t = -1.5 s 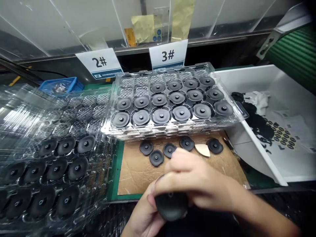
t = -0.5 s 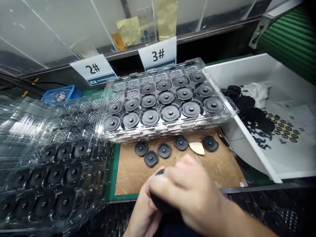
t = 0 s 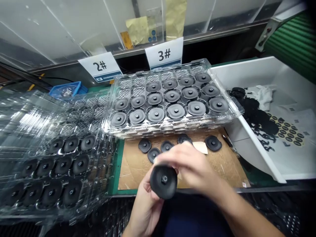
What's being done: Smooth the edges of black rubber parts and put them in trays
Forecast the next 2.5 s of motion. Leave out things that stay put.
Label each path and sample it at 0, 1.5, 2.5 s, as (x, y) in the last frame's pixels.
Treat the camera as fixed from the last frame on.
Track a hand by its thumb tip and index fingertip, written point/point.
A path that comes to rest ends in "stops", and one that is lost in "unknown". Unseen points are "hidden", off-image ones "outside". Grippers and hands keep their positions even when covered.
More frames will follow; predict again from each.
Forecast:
black rubber disc part: hidden (146, 184) (163, 165)
cream wedge-shaped sponge: hidden (168, 161) (182, 169)
right hand: (172, 168)/(160, 167) (174, 163)/(164, 156) (186, 166)/(180, 163)

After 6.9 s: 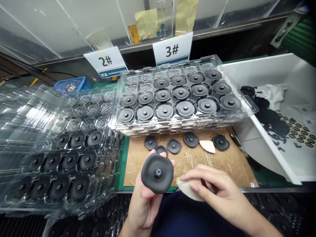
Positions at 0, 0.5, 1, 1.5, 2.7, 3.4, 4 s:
black rubber disc part: (157, 174) (165, 176) (164, 173) (163, 166) (179, 185) (172, 179) (169, 186)
cream wedge-shaped sponge: (189, 189) (182, 172) (176, 172) (185, 163) (173, 160) (189, 158) (189, 158)
left hand: (149, 184)/(147, 155) (162, 184)/(158, 155) (157, 181)/(157, 155) (154, 172)/(155, 152) (169, 190)/(178, 165) (166, 204)/(161, 158) (177, 205)/(150, 164)
right hand: (191, 186)/(181, 182) (193, 186)/(182, 175) (182, 169)/(172, 167) (187, 165)/(178, 158) (196, 163)/(179, 164) (190, 170)/(180, 171) (183, 186)/(180, 184)

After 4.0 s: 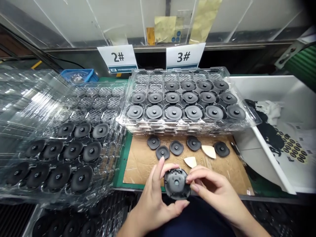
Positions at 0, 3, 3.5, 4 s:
black rubber disc part: hidden (279, 125) (299, 131) (243, 171)
right hand: (191, 185)/(188, 182) (284, 124)/(276, 121) (298, 135)/(289, 121) (286, 203)/(232, 156)

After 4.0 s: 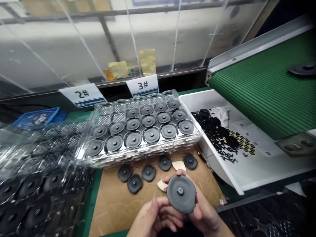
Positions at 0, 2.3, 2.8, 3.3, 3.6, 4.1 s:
black rubber disc part: (181, 193) (208, 123) hidden hidden hidden hidden
black rubber disc part: hidden hidden (218, 139) (228, 145) (138, 218) (115, 219)
right hand: (204, 222)/(178, 176) (198, 128)/(200, 125) (215, 137)/(212, 136) (217, 152)/(227, 136) outside/(143, 200) (162, 191)/(162, 181)

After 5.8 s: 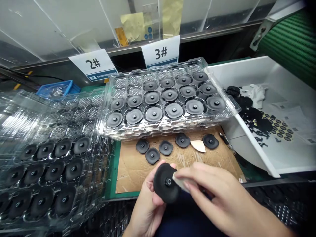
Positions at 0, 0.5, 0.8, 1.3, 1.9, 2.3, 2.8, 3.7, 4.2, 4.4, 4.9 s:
cream wedge-shaped sponge: (181, 182) (178, 174) (177, 172) (178, 169) (177, 171) (179, 175) (183, 182) (193, 217) (188, 181) (183, 171) (183, 169)
black rubber disc part: (167, 183) (180, 216) (173, 200) (166, 190) outside hidden hidden outside (151, 207) (144, 182) (114, 190)
left hand: (159, 197)/(163, 164) (177, 200)/(200, 211) (157, 197)/(181, 184) (149, 188)/(169, 175) outside unknown
right hand: (186, 186)/(172, 178) (176, 200)/(163, 203) (180, 170)/(172, 168) (184, 168)/(178, 165) (180, 170)/(179, 164) (179, 180)/(178, 172) (182, 186)/(181, 177) (199, 231)/(173, 234) (190, 183)/(181, 174) (183, 171)/(177, 162) (181, 169)/(179, 160)

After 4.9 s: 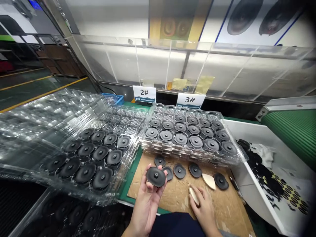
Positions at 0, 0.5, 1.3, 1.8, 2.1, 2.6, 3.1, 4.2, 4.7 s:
cream wedge-shaped sponge: (194, 196) (198, 197) (208, 179) (195, 180) (199, 175) (212, 172) (204, 188) (194, 178) (187, 201)
black rubber disc part: (156, 176) outside (196, 180) (190, 180) (198, 177) (199, 171) (183, 171) (180, 178) (177, 176)
left hand: (149, 180)/(145, 164) outside/(139, 218) (192, 179)/(190, 168) (191, 179)/(188, 170) (200, 178)/(196, 170) (200, 173)/(192, 163) (180, 174)/(176, 162) (181, 183)/(174, 168) (175, 177)/(171, 166)
right hand: (191, 196)/(190, 186) (196, 195)/(195, 189) (212, 183)/(208, 171) (196, 184)/(190, 176) (204, 182)/(198, 174) (213, 184)/(207, 174) (204, 193)/(197, 187) (193, 186)/(187, 180) (189, 200)/(184, 195)

